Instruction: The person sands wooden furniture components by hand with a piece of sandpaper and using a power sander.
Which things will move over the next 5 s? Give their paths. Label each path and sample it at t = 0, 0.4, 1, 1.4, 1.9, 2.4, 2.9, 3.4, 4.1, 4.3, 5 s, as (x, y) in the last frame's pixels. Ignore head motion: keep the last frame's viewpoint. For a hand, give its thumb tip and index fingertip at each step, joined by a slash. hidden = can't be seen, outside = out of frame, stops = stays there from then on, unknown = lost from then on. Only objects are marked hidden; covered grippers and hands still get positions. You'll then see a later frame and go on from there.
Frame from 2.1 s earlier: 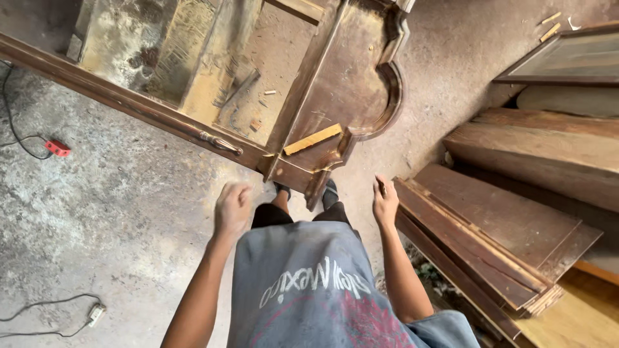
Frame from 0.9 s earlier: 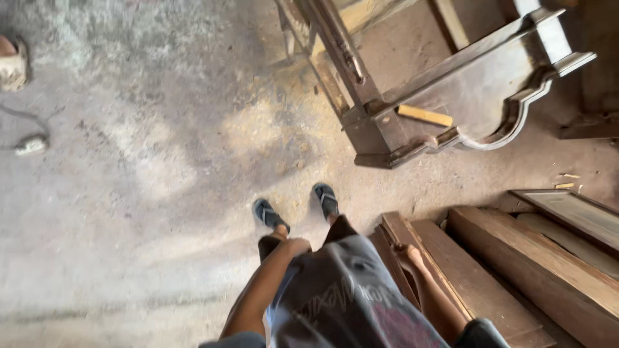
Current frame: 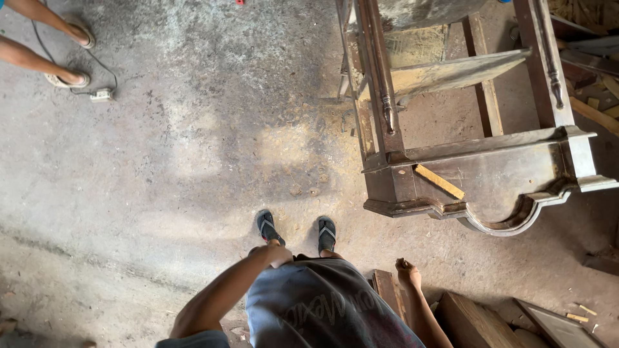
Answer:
folded piece of sandpaper: (404, 263) (385, 262) (279, 222) (189, 187) (28, 169) (1, 162) outside outside outside outside outside
left hand: (289, 261)/(288, 258) (285, 263)/(283, 263) (152, 276)/(155, 276) outside (43, 333)/(57, 333) outside outside outside outside outside outside
right hand: (392, 252)/(396, 258) (370, 247)/(378, 252) (260, 216)/(276, 215) (177, 195)/(187, 188) (20, 178)/(37, 172) outside/(10, 162) outside outside outside outside outside

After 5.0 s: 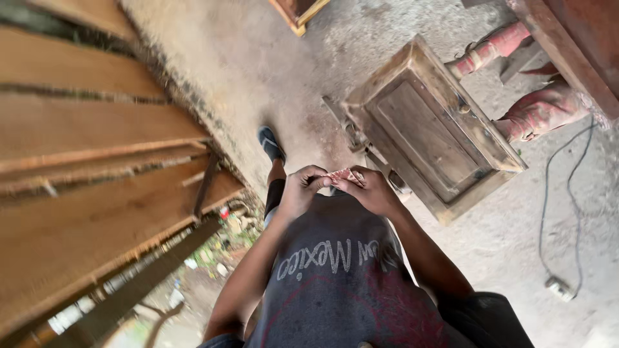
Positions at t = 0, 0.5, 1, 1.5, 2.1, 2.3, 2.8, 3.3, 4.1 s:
folded piece of sandpaper: (343, 177) (336, 110) (346, 65) (322, 61) (335, 183) (340, 230) (363, 264) (387, 227) (387, 228)
small wooden cabinet door with knob: (432, 130) (432, 130) (432, 130) (432, 130) (429, 140) (428, 130) (466, 122) (456, 166) (420, 163)
left hand: (329, 179)/(327, 178) (325, 97)/(324, 86) (344, 71)/(339, 64) (321, 62)/(324, 57) (376, 159)/(396, 153) (397, 156)/(401, 156) (442, 129)/(455, 115) (484, 145)/(511, 124) (433, 146)/(459, 118)
right hand: (341, 182)/(336, 178) (331, 108)/(329, 104) (344, 54)/(344, 52) (322, 53)/(323, 58) (336, 185)/(336, 176) (341, 234)/(338, 226) (362, 268)/(361, 259) (390, 239)/(393, 228) (391, 226)/(390, 214)

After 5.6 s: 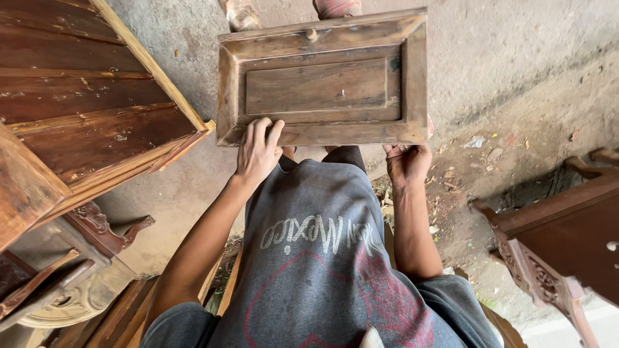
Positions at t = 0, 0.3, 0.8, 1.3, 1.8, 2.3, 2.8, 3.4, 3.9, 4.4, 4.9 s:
folded piece of sandpaper: (428, 129) (433, 124) (442, 115) (437, 39) (452, 39) (461, 39) (357, 145) (343, 129) (338, 138) (317, 69) (357, 57)
small wooden cabinet door with knob: (321, 83) (325, 80) (332, 77) (315, 52) (311, 53) (324, 55) (307, 56) (291, 35) (293, 27) stops
left hand: (274, 145)/(280, 120) (285, 145)/(286, 115) (269, 109)/(248, 102) (256, 107)/(258, 116) (243, 115)/(243, 120) (250, 98)/(250, 100) (229, 89)/(219, 84) (224, 90)/(208, 87) (349, 63)/(352, 52) (328, 7)/outside (327, 5)/outside
right hand: (416, 133)/(409, 120) (422, 121)/(416, 111) (438, 114)/(426, 100) (444, 36)/(426, 26) (465, 33)/(441, 33) (465, 39)/(445, 31) (368, 144)/(362, 140) (349, 132)/(343, 124) (343, 139)/(337, 134) (301, 72)/(312, 53) (342, 67)/(354, 44)

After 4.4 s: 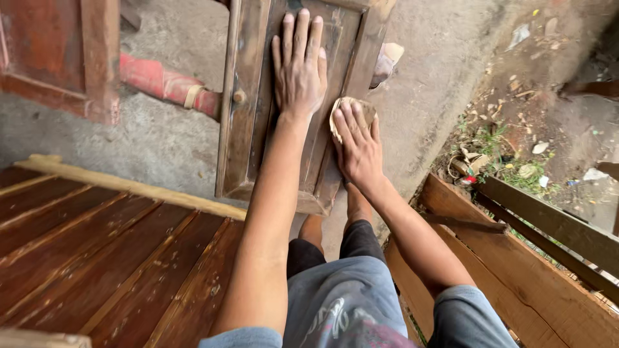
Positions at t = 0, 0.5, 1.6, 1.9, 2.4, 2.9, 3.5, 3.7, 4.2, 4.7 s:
folded piece of sandpaper: (352, 114) (389, 71) (395, 37) (387, 97) (385, 46) (378, 25) (365, 67) (374, 28) (357, 107) (377, 28)
right hand: (338, 129)/(338, 104) (378, 92)/(379, 62) (376, 70)/(373, 44) (397, 99)/(396, 88) (379, 55)/(416, 25) (378, 46)/(409, 12) (335, 92)/(356, 54) (333, 87)/(360, 49) (348, 95)/(349, 62) (336, 65)/(364, 30)

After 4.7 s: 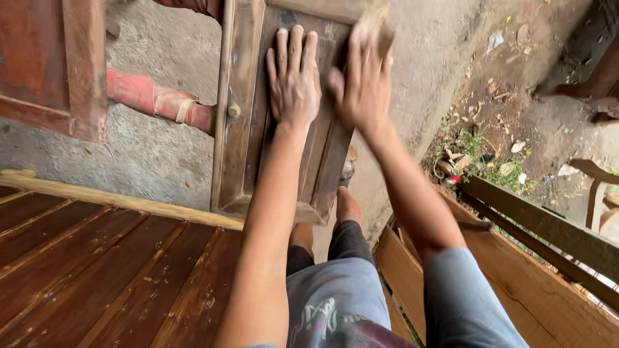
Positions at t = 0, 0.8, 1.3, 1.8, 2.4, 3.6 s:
folded piece of sandpaper: (372, 34) (390, 15) (374, 32) (348, 116) hidden hidden
right hand: (333, 71)/(360, 35) (333, 62)/(362, 24) (324, 88)/(354, 47) (313, 139)/(339, 99) (337, 61)/(364, 28) (377, 26)/(378, 18)

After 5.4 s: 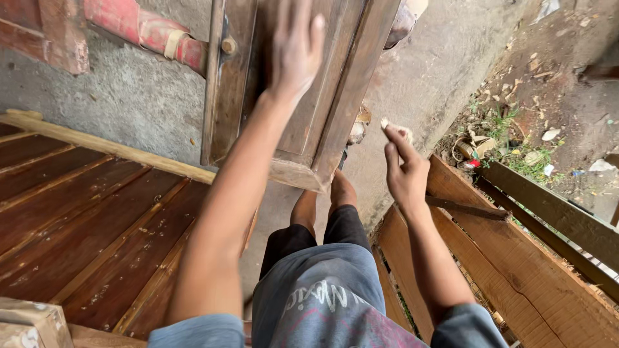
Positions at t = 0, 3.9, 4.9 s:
folded piece of sandpaper: (398, 132) (349, 122) hidden
small wooden cabinet door with knob: (295, 53) (310, 48) (315, 30)
left hand: (306, 24)/outside (331, 20)/outside (331, 18)/outside
right hand: (391, 147)/(391, 128) (308, 146)/(337, 113) (376, 40)/(393, 7)

